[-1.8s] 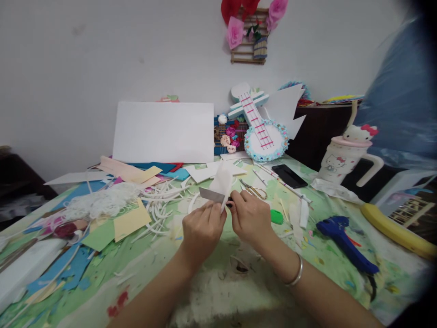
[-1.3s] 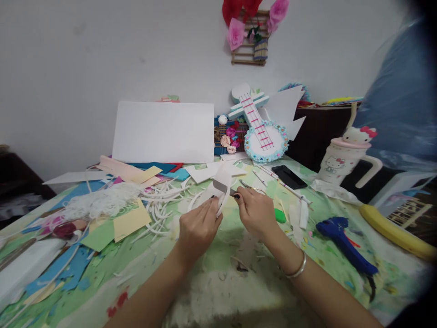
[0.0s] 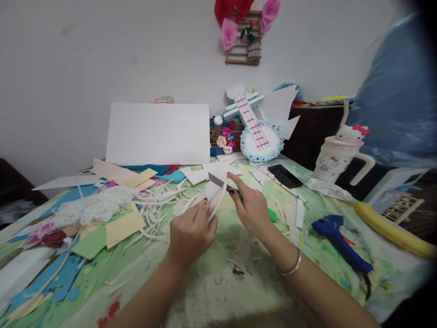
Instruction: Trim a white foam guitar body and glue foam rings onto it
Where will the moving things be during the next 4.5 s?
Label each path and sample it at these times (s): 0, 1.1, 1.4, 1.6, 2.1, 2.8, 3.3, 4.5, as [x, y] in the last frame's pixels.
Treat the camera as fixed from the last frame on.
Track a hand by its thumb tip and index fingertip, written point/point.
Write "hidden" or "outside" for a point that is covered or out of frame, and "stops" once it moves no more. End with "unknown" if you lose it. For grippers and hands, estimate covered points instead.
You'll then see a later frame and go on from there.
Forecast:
white foam guitar body: [214, 190] [209, 189] [206, 189] [204, 189] [202, 192] [205, 186] stops
green utility knife: [240, 196] [231, 203] [228, 202] [228, 202] [236, 198] [230, 204] [234, 202] [253, 191]
left hand: [209, 213]/[212, 207] [215, 209]/[217, 204] [215, 213]/[218, 205] [214, 214]/[217, 206] [209, 213]/[214, 204] [209, 205]/[208, 213] [212, 210]/[212, 205] [167, 183]/[180, 177]
right hand: [233, 190]/[229, 176] [225, 202]/[223, 203] [222, 203]/[223, 205] [221, 203]/[224, 204] [228, 195]/[230, 199] [219, 204]/[225, 207] [226, 200]/[229, 203] [237, 189]/[240, 188]

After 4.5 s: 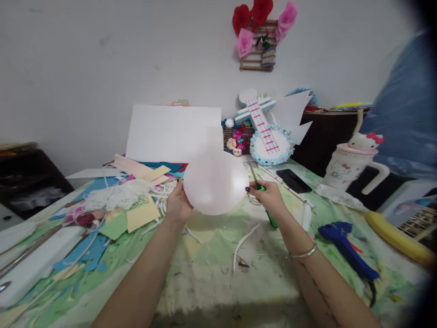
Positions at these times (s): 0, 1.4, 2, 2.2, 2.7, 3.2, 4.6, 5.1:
white foam guitar body: [216, 182] [212, 181] [226, 184] [217, 186] [212, 185] [212, 184] [214, 184] [219, 185]
green utility knife: [262, 191] [259, 190] [262, 192] [252, 194] [237, 205] [236, 206] [244, 198] [244, 200]
left hand: [183, 179]/[194, 174] [200, 184]/[196, 177] [238, 210]/[217, 178] [231, 207]/[231, 185] [216, 199]/[218, 180] [216, 202]/[220, 184] [214, 202]/[218, 191] [219, 204]/[225, 194]
right hand: [246, 188]/[248, 188] [247, 187]/[246, 184] [249, 184]/[250, 178] [240, 190]/[240, 182] [228, 203]/[226, 197] [227, 204]/[227, 204] [237, 197]/[238, 198] [236, 197]/[237, 199]

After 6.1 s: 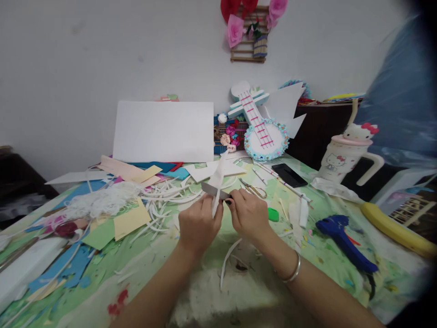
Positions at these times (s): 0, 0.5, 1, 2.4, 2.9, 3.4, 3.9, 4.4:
white foam guitar body: [216, 179] [219, 182] [216, 186] [214, 183] [214, 182] [211, 182] [207, 184] [206, 183]
green utility knife: [238, 201] [239, 202] [240, 200] [230, 203] [233, 204] [237, 201] [239, 200] [241, 188]
right hand: [229, 200]/[231, 202] [230, 200]/[232, 202] [233, 198]/[233, 201] [224, 205]/[220, 200] [225, 203]/[223, 203] [229, 200]/[227, 200] [231, 198]/[229, 199] [240, 188]/[237, 194]

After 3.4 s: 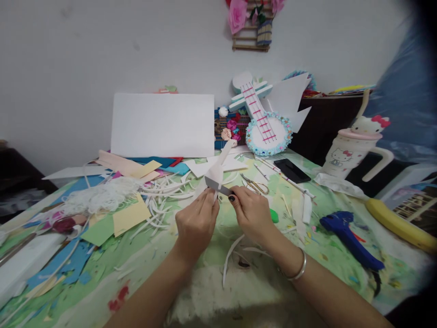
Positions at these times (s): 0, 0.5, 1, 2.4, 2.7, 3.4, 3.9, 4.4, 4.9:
white foam guitar body: [212, 178] [208, 180] [207, 179] [212, 175] [218, 178] [219, 182] [220, 183] [248, 153] [252, 156]
green utility knife: [239, 198] [241, 197] [244, 184] [263, 181] [261, 181] [266, 180] [266, 179] [282, 182] [289, 180]
left hand: [215, 202]/[216, 191] [216, 203]/[219, 191] [214, 203]/[218, 189] [177, 173]/[187, 169] [187, 178]/[192, 174] [198, 185]/[199, 178] [199, 187]/[200, 179] [222, 208]/[213, 183] [212, 233]/[217, 234]
right hand: [231, 196]/[229, 196] [233, 194]/[231, 195] [243, 184]/[239, 190] [252, 183]/[247, 176] [249, 183]/[249, 179] [258, 183]/[251, 170] [252, 178]/[251, 176] [276, 164]/[277, 166] [282, 162]/[283, 166]

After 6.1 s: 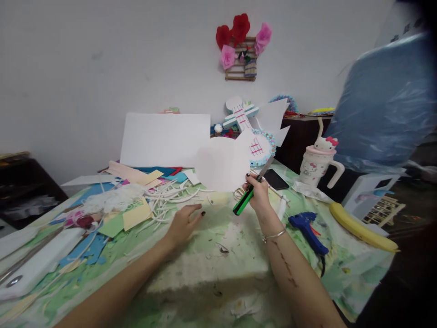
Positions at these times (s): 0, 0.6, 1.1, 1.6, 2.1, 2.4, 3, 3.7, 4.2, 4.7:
white foam guitar body: [223, 163] [211, 163] [213, 175] [210, 178] [206, 179] [206, 179] [208, 182] [208, 168] [213, 161] [210, 160]
green utility knife: [253, 187] [236, 183] [229, 193] [228, 194] [231, 192] [232, 192] [237, 188] [245, 186] [239, 191] [239, 191]
left hand: [202, 212]/[202, 207] [199, 171]/[197, 165] [216, 189]/[216, 182] [214, 193]/[213, 196] [210, 192]/[212, 187] [212, 194]/[215, 188] [213, 199]/[217, 189] [206, 195]/[214, 182] [205, 192]/[205, 184] [202, 186]/[201, 188]
right hand: [247, 175]/[250, 176] [230, 183]/[231, 181] [221, 193]/[220, 187] [222, 194]/[220, 190] [226, 191]/[224, 187] [225, 191]/[223, 188] [233, 185]/[229, 183] [232, 182]/[241, 184] [229, 184]/[239, 184] [228, 185]/[236, 185]

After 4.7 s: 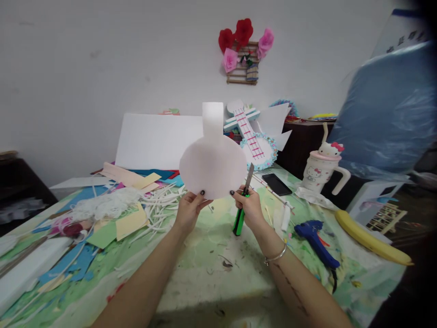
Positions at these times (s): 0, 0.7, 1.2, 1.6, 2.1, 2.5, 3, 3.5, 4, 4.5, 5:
white foam guitar body: [213, 165] [217, 172] [229, 193] [236, 190] [235, 200] [220, 229] [205, 234] [206, 232] [211, 236] stops
green utility knife: [244, 199] [251, 198] [265, 203] [271, 199] [274, 210] [262, 226] [252, 229] [245, 199] [249, 195] [252, 186] [253, 192]
thin curved foam strip: hidden hidden hidden [202, 196] [202, 196] [202, 196] [202, 196] [202, 196] [202, 196] [212, 188] [195, 179]
left hand: [204, 193]/[203, 195] [203, 192]/[203, 200] [207, 219]/[211, 216] [218, 252]/[228, 238] [168, 217]/[172, 214] [188, 229]/[197, 218] [186, 209]/[190, 210] [208, 195]/[198, 203] [209, 198]/[201, 206] [207, 190]/[208, 193] [186, 199]/[188, 199]
right hand: [232, 192]/[240, 192] [242, 186]/[247, 186] [252, 196]/[257, 190] [258, 195]/[262, 188] [260, 204]/[265, 196] [246, 223]/[246, 215] [237, 225]/[235, 214] [238, 196]/[239, 191] [244, 190]/[244, 188] [254, 189]/[252, 188] [251, 196]/[251, 181]

